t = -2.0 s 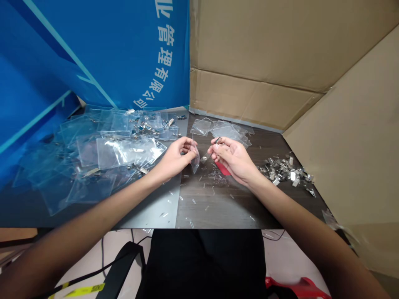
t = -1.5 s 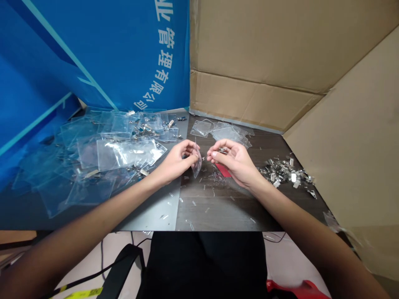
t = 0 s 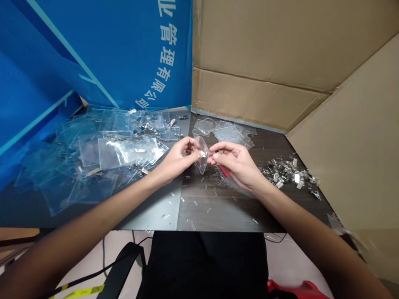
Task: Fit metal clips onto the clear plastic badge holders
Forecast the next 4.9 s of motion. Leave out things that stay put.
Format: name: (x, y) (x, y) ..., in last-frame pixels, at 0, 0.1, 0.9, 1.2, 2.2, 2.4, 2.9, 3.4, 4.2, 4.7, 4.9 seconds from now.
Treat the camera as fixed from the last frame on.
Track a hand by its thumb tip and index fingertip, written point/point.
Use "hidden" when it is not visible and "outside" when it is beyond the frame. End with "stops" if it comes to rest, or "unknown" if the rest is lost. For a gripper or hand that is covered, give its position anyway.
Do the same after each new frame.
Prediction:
clear plastic badge holder: (201, 155) (199, 154) (201, 153) (199, 152) (197, 149) (198, 152) (196, 146) (200, 147) (125, 100) hidden hidden
metal badge clip: (214, 155) (216, 155) (213, 156) (212, 155) (210, 154) (211, 155) (212, 153) (215, 155) (130, 110) hidden hidden
left hand: (205, 154)/(198, 151) (206, 154)/(196, 151) (211, 160)/(202, 148) (210, 159)/(199, 145) (208, 154)/(195, 146) (208, 156)/(196, 147) (208, 155)/(194, 145) (211, 158)/(196, 148) (132, 103)/(117, 96) (155, 116)/(149, 106) (188, 140)/(193, 136)
right hand: (209, 156)/(211, 152) (211, 154)/(211, 151) (210, 155)/(213, 152) (211, 154)/(214, 151) (205, 161)/(212, 153) (205, 160)/(214, 155) (206, 159)/(212, 155) (208, 160)/(215, 156) (215, 148)/(211, 143) (201, 155)/(199, 139) (199, 161)/(200, 152)

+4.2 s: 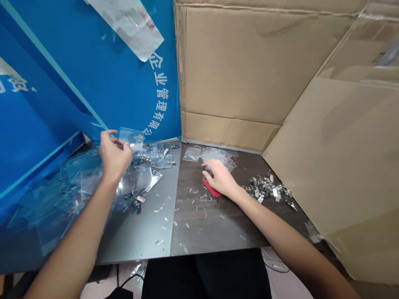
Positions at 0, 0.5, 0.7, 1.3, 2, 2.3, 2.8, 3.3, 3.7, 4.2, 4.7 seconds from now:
clear plastic badge holder: hidden hidden (189, 174) (192, 173) (192, 172) (194, 176) (193, 177) (192, 171) (191, 179) (192, 178) (193, 182)
metal badge clip: hidden hidden hidden hidden (240, 186) (232, 176) (217, 177) (197, 179) (194, 181) (196, 179) (195, 184)
left hand: (135, 142)/(123, 138) (152, 150)/(148, 142) (180, 167)/(184, 163) (192, 182)/(194, 166) (194, 172)/(183, 178) (192, 174)/(186, 179) (196, 185)/(186, 170) (190, 177)/(192, 159) (195, 179)/(198, 163) (195, 177)/(197, 164) (196, 180)/(202, 166)
right hand: (204, 172)/(200, 168) (192, 179)/(190, 165) (191, 185)/(192, 177) (190, 177)/(190, 167) (247, 192)/(245, 187) (230, 177)/(237, 181) (198, 175)/(200, 183) (195, 183)/(191, 181) (195, 182)/(196, 178) (197, 181)/(198, 177) (195, 184)/(199, 186)

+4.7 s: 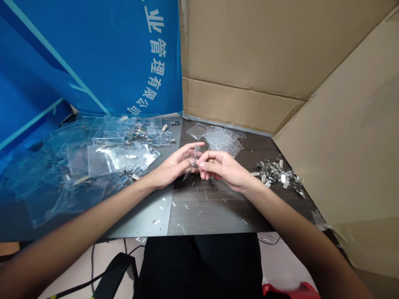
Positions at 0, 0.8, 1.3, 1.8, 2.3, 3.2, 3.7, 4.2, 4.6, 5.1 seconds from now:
clear plastic badge holder: (193, 162) (188, 156) (190, 158) (190, 159) (187, 156) (189, 156) (176, 136) (115, 123) hidden hidden
metal badge clip: (195, 164) (199, 155) (197, 159) (196, 160) (197, 161) (198, 160) (186, 147) hidden hidden hidden
left hand: (197, 161)/(204, 145) (193, 153)/(196, 138) (195, 158)/(197, 140) (196, 160)/(196, 139) (195, 164)/(191, 135) (197, 164)/(190, 138) (185, 144)/(175, 117) (138, 125)/(114, 106) (126, 115)/(122, 112) (199, 140)/(194, 134)
right hand: (195, 165)/(200, 168) (197, 158)/(204, 157) (197, 161)/(200, 160) (193, 167)/(197, 161) (194, 166)/(197, 160) (191, 167)/(198, 159) (210, 157)/(212, 150) (258, 172)/(259, 161) (263, 164)/(258, 161) (266, 142)/(257, 143)

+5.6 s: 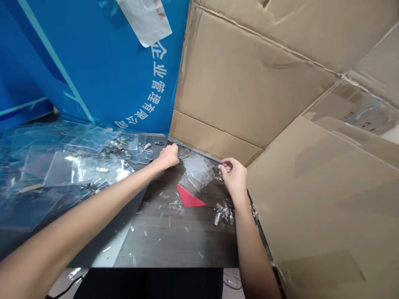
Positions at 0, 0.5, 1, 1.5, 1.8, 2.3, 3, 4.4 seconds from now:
clear plastic badge holder: (181, 154) (180, 171) (178, 178) (175, 167) (180, 178) (183, 179) (179, 173) (179, 180)
metal badge clip: (221, 173) (196, 178) (186, 181) (195, 175) (193, 190) (196, 187) (200, 184) hidden
left hand: (175, 163)/(177, 153) (182, 179)/(184, 175) (191, 190)/(177, 182) (187, 182)/(172, 178) (176, 186)/(173, 182) (184, 197)/(184, 172) (182, 180)/(179, 170) (183, 188)/(178, 177)
right hand: (220, 165)/(220, 163) (196, 167)/(201, 173) (187, 171)/(196, 177) (192, 169)/(196, 172) (186, 174)/(184, 187) (187, 179)/(186, 186) (187, 179)/(187, 180) (186, 184)/(181, 190)

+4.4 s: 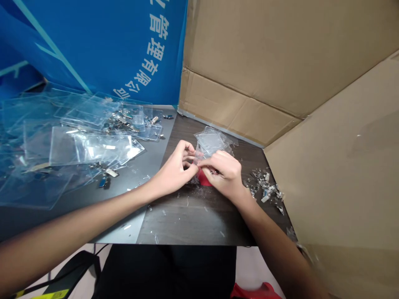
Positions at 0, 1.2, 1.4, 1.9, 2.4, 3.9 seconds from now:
clear plastic badge holder: (195, 159) (185, 170) (183, 171) (182, 171) (187, 166) (181, 164)
left hand: (200, 167)/(193, 154) (195, 174)/(199, 153) (194, 172)/(198, 155) (195, 173)/(197, 158) (196, 171)/(201, 161) (184, 169)/(187, 143)
right hand: (203, 163)/(197, 170) (195, 162)/(192, 184) (195, 160)/(188, 182) (197, 158)/(190, 179) (195, 159)/(195, 182) (187, 169)/(187, 181)

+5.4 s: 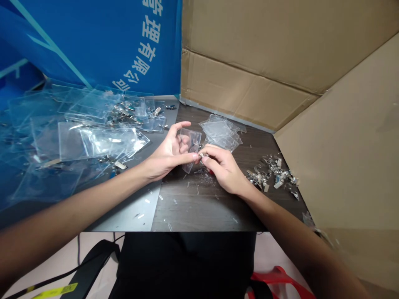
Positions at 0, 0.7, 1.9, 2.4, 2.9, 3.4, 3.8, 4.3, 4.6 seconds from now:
metal badge clip: hidden hidden (194, 145) (195, 149) (198, 144) (233, 135) (233, 135) (236, 136) (239, 137)
left hand: (200, 158)/(190, 126) (203, 157)/(189, 125) (115, 101)/(94, 76) (196, 151)/(201, 150) (204, 149)/(199, 145) (198, 154)/(196, 158) (198, 159)/(198, 164) (199, 158)/(198, 164) (202, 150)/(200, 131)
right hand: (202, 158)/(199, 167) (199, 155)/(199, 165) (265, 157)/(263, 153) (218, 139)/(213, 139) (200, 143)/(198, 144) (235, 127)/(237, 130) (222, 140)/(228, 133) (225, 141)/(225, 148) (229, 130)/(222, 139)

